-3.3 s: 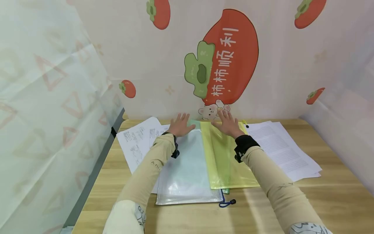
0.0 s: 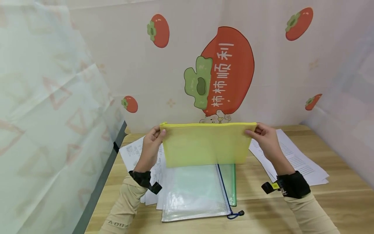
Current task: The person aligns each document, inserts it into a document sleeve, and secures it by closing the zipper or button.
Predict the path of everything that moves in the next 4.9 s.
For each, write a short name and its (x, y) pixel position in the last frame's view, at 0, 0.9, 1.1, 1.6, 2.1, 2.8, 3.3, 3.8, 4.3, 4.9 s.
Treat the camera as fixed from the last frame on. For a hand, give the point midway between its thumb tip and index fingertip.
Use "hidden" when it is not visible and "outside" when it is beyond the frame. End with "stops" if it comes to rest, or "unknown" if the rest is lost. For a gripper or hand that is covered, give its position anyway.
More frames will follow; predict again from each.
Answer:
yellow zipper document sleeve: (207, 144) (218, 138) (219, 138) (217, 138) (220, 139) (207, 137) (196, 137) (197, 138) (202, 136) (204, 135)
left hand: (163, 128) (187, 111) (195, 105) (199, 104) (200, 107) (170, 100) (154, 106) (156, 108) (163, 103) (169, 99)
right hand: (244, 129) (206, 118) (203, 110) (196, 100) (208, 109) (243, 125) (263, 134) (259, 137) (238, 128) (232, 130)

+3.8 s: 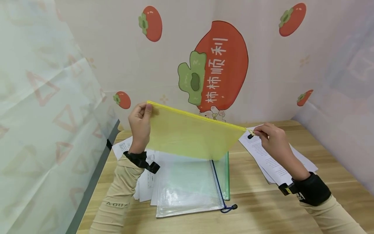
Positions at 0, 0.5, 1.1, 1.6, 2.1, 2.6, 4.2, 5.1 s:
yellow zipper document sleeve: (191, 134) (196, 133) (198, 131) (201, 129) (202, 124) (193, 148) (188, 162) (188, 162)
stack of printed text pages: (275, 156) (275, 156) (275, 156) (275, 156) (275, 156) (275, 156) (275, 156) (286, 151)
left hand: (149, 104) (156, 99) (162, 95) (167, 94) (169, 88) (174, 99) (246, 145) (251, 148)
right hand: (253, 133) (231, 124) (226, 126) (220, 129) (219, 123) (212, 149) unknown

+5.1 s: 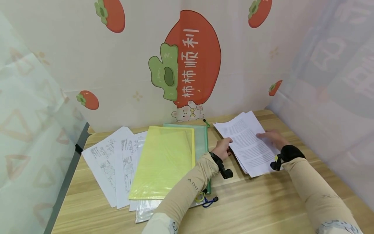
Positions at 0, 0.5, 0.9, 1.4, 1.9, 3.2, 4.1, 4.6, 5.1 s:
yellow zipper document sleeve: (165, 161) (165, 161) (165, 161) (165, 161) (165, 161) (165, 161) (167, 161) (167, 161) (179, 160)
stack of printed text pages: (248, 142) (242, 120) (239, 120) (233, 130) (233, 150) (231, 166) (226, 171) (219, 153) (196, 159)
left hand: (228, 141) (221, 122) (217, 120) (210, 123) (196, 137) (188, 158) (190, 154) (189, 154) (199, 152)
right hand: (257, 135) (255, 119) (251, 120) (249, 123) (245, 142) (241, 156) (230, 156) (225, 142) (207, 147)

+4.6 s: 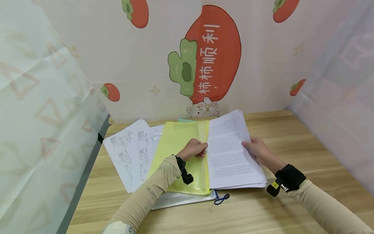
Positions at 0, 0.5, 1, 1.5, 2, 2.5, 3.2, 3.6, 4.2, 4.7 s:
yellow zipper document sleeve: (181, 156) (192, 155) (195, 154) (197, 155) (198, 155) (197, 157) (200, 157) (204, 163) (211, 142) (198, 136)
stack of printed text pages: (233, 151) (209, 155) (201, 155) (198, 155) (197, 157) (197, 157) (200, 158) (204, 163) (211, 142) (198, 137)
left hand: (203, 150) (213, 150) (216, 148) (219, 148) (220, 149) (214, 141) (199, 125) (200, 124) (182, 109) (158, 112)
right hand: (240, 141) (221, 145) (215, 147) (214, 152) (220, 151) (222, 184) (218, 195) (228, 182) (246, 133) (237, 116)

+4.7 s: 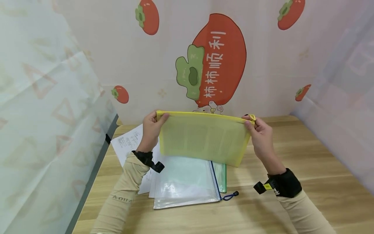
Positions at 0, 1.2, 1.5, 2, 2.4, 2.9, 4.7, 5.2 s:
yellow zipper document sleeve: (203, 137) (199, 134) (199, 135) (199, 135) (215, 141) (227, 143) hidden hidden
stack of printed text pages: (203, 138) (200, 135) (200, 136) (201, 137) (215, 143) (226, 144) hidden hidden
left hand: (166, 113) (240, 114) (233, 114) (223, 116) (187, 113) (166, 115) (171, 130) (163, 133)
right hand: (242, 119) (231, 119) (231, 119) (233, 121) (253, 124) (270, 130) unknown

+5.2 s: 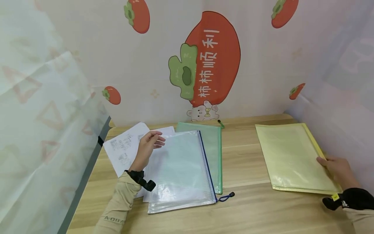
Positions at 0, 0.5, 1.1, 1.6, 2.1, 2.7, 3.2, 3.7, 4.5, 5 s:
clear sleeve with blue zipper: (179, 170) (179, 170) (179, 170) (179, 170) (180, 169) (188, 167) (206, 145) (207, 134) stops
left hand: (156, 134) (156, 136) (180, 128) (185, 132) (187, 134) (182, 125) (170, 113) (166, 114) stops

